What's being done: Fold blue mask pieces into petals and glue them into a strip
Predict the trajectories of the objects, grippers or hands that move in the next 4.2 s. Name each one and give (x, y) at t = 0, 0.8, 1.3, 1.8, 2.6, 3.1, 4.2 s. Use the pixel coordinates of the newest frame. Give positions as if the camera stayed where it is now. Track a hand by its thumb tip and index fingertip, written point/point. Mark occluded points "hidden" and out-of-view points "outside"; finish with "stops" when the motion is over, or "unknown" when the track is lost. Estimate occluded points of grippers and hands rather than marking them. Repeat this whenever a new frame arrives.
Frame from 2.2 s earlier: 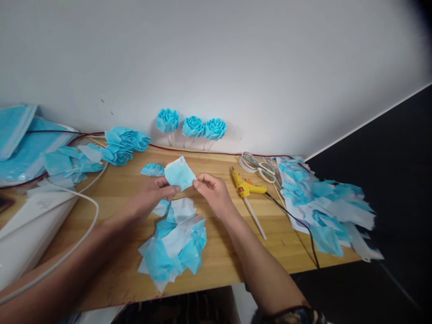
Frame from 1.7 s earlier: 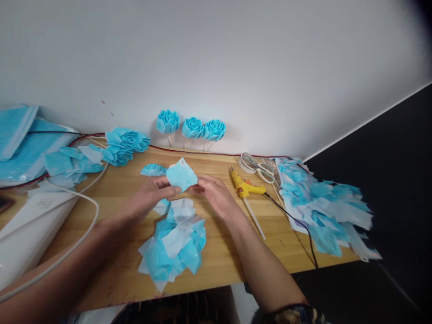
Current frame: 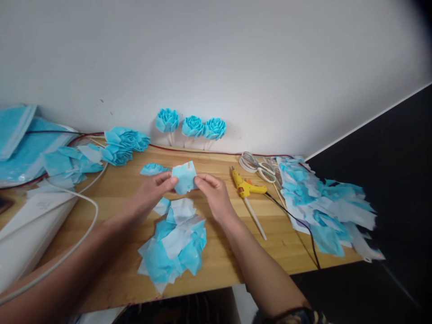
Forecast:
left hand: (181, 181)/(183, 185) (185, 190)/(185, 192) (183, 188)/(183, 191) (183, 187)/(184, 192) (183, 183)/(180, 185) (184, 185)/(182, 187) (179, 180)/(177, 184)
right hand: (194, 179)/(191, 182) (196, 178)/(191, 181) (193, 179)/(188, 185) (189, 182)/(186, 183) (191, 180)/(188, 182) (185, 187)/(184, 178) (186, 188)/(186, 173)

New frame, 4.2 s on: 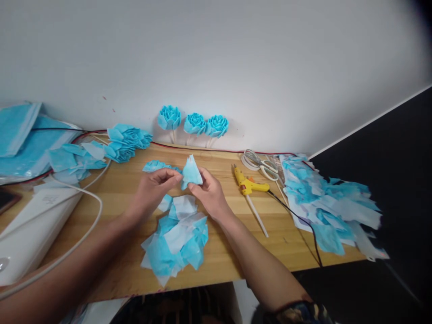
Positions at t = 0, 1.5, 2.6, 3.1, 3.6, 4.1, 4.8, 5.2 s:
blue and white mask piece: (191, 173) (195, 174) (186, 185) (197, 176) (190, 184) (189, 182) (189, 182) (177, 165)
left hand: (181, 175)/(179, 179) (180, 174)/(181, 179) (181, 183)/(187, 166) (189, 181)/(191, 170) (187, 186)/(187, 188) (190, 189)/(190, 169) (188, 182)/(186, 187) (177, 169)/(174, 176)
right hand: (188, 184)/(188, 169) (200, 172)/(199, 174) (188, 188)/(188, 161) (202, 175)/(204, 155) (197, 180)/(191, 167) (202, 180)/(198, 182) (206, 171)/(201, 168) (202, 177)/(195, 169)

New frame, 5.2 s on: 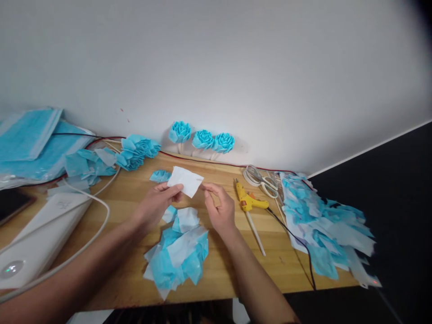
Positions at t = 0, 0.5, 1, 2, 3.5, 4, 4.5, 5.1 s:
blue and white mask piece: (186, 181) (188, 183) (189, 184) (192, 188) (191, 187) (189, 188) stops
left hand: (186, 186)/(182, 191) (188, 188)/(183, 195) (189, 189)/(182, 198) (185, 186)/(180, 192) (195, 198)/(197, 193) (190, 191)/(185, 197) (192, 193)/(187, 200) (188, 191)/(189, 195)
right hand: (207, 193)/(201, 185) (202, 197)/(193, 188) (196, 199)/(188, 195) (199, 196)/(193, 196) (202, 193)/(207, 179) (201, 194)/(204, 175) (197, 195)/(201, 177) (194, 198)/(195, 181)

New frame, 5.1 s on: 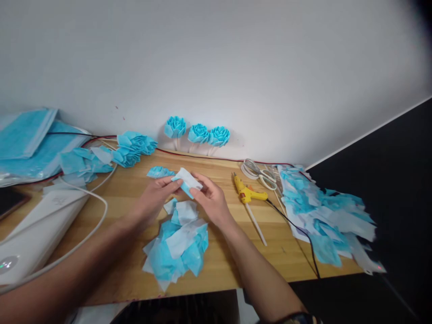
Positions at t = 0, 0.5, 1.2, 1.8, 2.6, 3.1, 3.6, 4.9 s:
blue and white mask piece: (187, 182) (186, 193) (187, 185) (186, 179) (183, 180) (189, 186) (189, 185) (184, 177)
left hand: (185, 181)/(186, 186) (190, 194)/(193, 200) (188, 184)/(184, 195) (189, 183)/(188, 188) (186, 179)/(188, 180) (188, 185)/(186, 194) (188, 186)/(184, 195) (187, 183)/(184, 188)
right hand: (191, 189)/(192, 172) (190, 194)/(188, 194) (201, 189)/(199, 170) (191, 194)/(181, 194) (194, 193)/(184, 186) (193, 189)/(194, 172) (195, 188)/(196, 172) (191, 189)/(190, 190)

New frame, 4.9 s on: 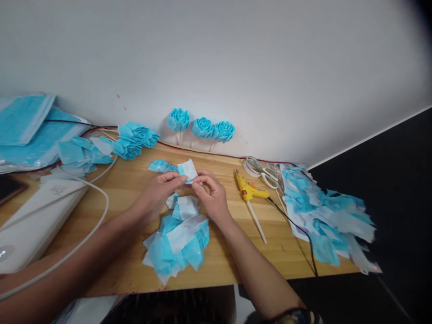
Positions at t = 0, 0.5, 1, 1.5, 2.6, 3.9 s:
blue and white mask piece: (187, 171) (188, 172) (187, 173) (194, 177) (188, 172) (188, 173)
yellow hot glue gun: (246, 190) (246, 190) (246, 190) (246, 190) (248, 187) (234, 188)
right hand: (193, 183)/(192, 185) (195, 182)/(196, 186) (201, 178)/(199, 178) (196, 183)/(198, 168) (251, 192)/(247, 174) (230, 189)/(215, 176)

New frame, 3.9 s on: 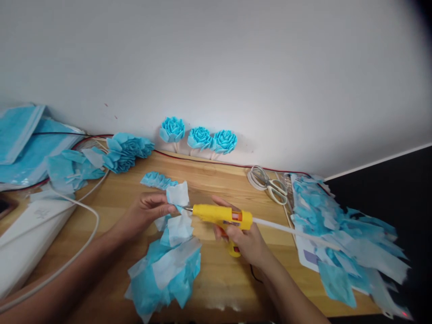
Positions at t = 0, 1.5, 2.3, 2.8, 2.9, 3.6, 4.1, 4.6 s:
blue and white mask piece: (178, 195) (181, 197) (181, 197) (183, 201) (184, 200) (185, 210) (187, 208) (179, 211)
yellow hot glue gun: (228, 219) (255, 223) stops
right hand: (221, 225)/(210, 198) (178, 208)/(183, 177) (177, 216)/(187, 177) (181, 213)/(187, 177) (180, 213)/(187, 177) (183, 208)/(181, 199) (183, 207)/(183, 205) (191, 206)/(180, 209)

